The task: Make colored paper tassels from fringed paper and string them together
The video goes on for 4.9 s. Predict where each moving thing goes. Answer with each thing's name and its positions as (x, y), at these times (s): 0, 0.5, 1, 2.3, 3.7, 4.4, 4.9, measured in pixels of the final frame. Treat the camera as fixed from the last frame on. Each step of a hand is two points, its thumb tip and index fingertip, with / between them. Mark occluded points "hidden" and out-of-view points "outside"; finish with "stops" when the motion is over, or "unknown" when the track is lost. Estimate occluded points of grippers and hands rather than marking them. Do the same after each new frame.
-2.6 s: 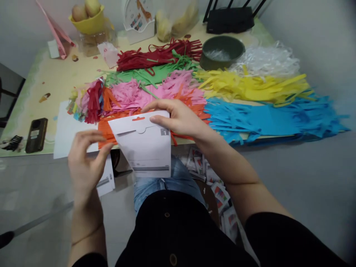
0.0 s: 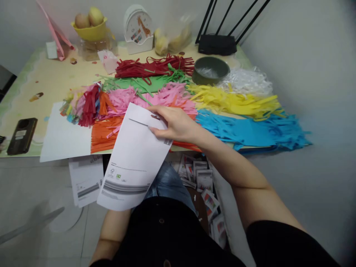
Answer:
white tassel packaging envelope: (135, 156) (133, 156) (147, 145) (68, 191) (90, 195) (88, 191) (91, 192)
glossy white sticker sheet: (66, 136) (66, 136) (66, 136) (66, 136) (45, 154) (44, 156) (42, 157)
right hand: (153, 130)/(143, 112) (153, 133)/(144, 121) (152, 128)/(150, 126) (76, 164)/(73, 161) (91, 155)/(88, 153) (92, 157)/(90, 154) (91, 160)/(88, 158)

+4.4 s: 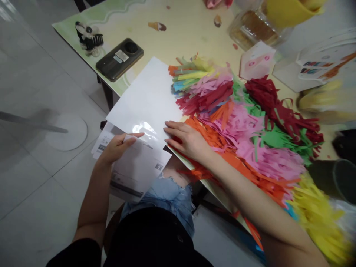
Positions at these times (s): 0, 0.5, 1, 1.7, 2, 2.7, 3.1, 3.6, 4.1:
white tassel packaging envelope: (137, 169) (133, 165) (124, 167) (128, 170) (128, 171) (127, 174) (122, 169) (124, 172) (119, 187)
glossy white sticker sheet: (146, 102) (148, 104) (147, 104) (154, 103) (160, 105) (152, 105) (152, 102) (153, 103) (149, 125)
left hand: (139, 139)/(143, 137) (131, 137)/(135, 138) (124, 138)/(128, 139) (125, 139)/(129, 140) (125, 141)/(128, 142) (122, 142)/(127, 143) (118, 139)/(122, 142) (120, 144)/(124, 145) (114, 168)/(122, 164)
right hand: (166, 140)/(162, 132) (164, 142)/(159, 135) (165, 137)/(161, 129) (167, 133)/(160, 124) (165, 131)/(156, 125) (158, 106)/(150, 100) (173, 125)/(166, 112) (163, 119)/(163, 104) (154, 109)/(161, 92)

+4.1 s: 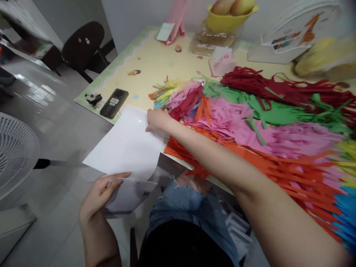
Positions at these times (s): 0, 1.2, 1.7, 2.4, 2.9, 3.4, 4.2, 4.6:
white tassel packaging envelope: (128, 195) outside outside (161, 233) (137, 214) (128, 194) (145, 165) (146, 162)
glossy white sticker sheet: (127, 145) hidden hidden hidden hidden (136, 129) (137, 117) (138, 113)
left hand: (121, 180)/(129, 177) outside/(215, 258) outside (132, 201)/(141, 188) (107, 183)/(115, 178) (113, 158)/(113, 159) (142, 136)/(142, 140) (152, 129)/(153, 131)

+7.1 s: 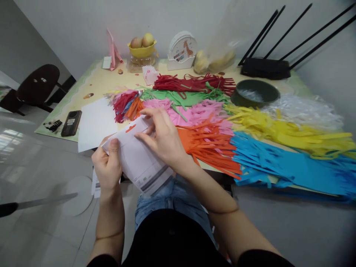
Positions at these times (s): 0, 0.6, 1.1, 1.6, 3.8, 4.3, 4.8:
white tassel packaging envelope: (140, 156) (98, 120) (108, 129) (105, 131) (123, 154) (131, 154) (138, 148)
multicolored bundle of fringed paper: (127, 105) (127, 105) (121, 105) (126, 94) hidden hidden (168, 164)
left hand: (113, 140)/(119, 141) (64, 142)/(53, 137) (121, 143)/(114, 134) (117, 141)/(120, 139) (102, 144)/(103, 143) (106, 154)/(105, 147) (112, 159)/(110, 149)
right hand: (139, 134)/(138, 116) (96, 134)/(95, 129) (120, 99)/(126, 95) (133, 89)/(124, 87) unknown

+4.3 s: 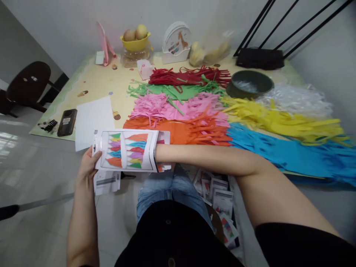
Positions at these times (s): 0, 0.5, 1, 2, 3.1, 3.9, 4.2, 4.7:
white tassel packaging envelope: (130, 151) (136, 144) (152, 127) (150, 126) (177, 161) (157, 148) (171, 151) (172, 161)
multicolored bundle of fringed paper: hidden (166, 159) (157, 104) (149, 95) hidden (157, 122) (175, 125) (173, 134)
left hand: (104, 151)/(102, 145) (110, 156)/(107, 146) (133, 159)/(129, 150) (156, 147)/(147, 139) (165, 175)/(161, 162) (161, 163)/(154, 158) (156, 151)/(142, 138) (150, 141)/(151, 138)

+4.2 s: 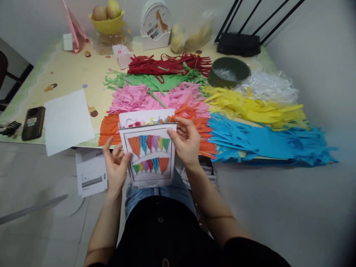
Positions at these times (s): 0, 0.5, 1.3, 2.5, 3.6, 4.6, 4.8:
white tassel packaging envelope: (149, 151) (150, 161) (152, 171) (155, 173) (155, 176) (155, 178) (156, 179)
multicolored bundle of fringed paper: (149, 122) (148, 132) (148, 139) hidden hidden hidden hidden
left hand: (133, 151)/(119, 138) (126, 141)/(127, 138) (131, 143)/(130, 140) (139, 146)/(141, 142) (133, 153)/(139, 150) (146, 159)/(152, 153) (146, 159)/(151, 153)
right hand: (166, 130)/(171, 121) (168, 134)/(167, 131) (167, 139)/(164, 138) (166, 141)/(160, 141) (168, 148)/(160, 148) (171, 154)/(157, 151) (169, 159)/(155, 151)

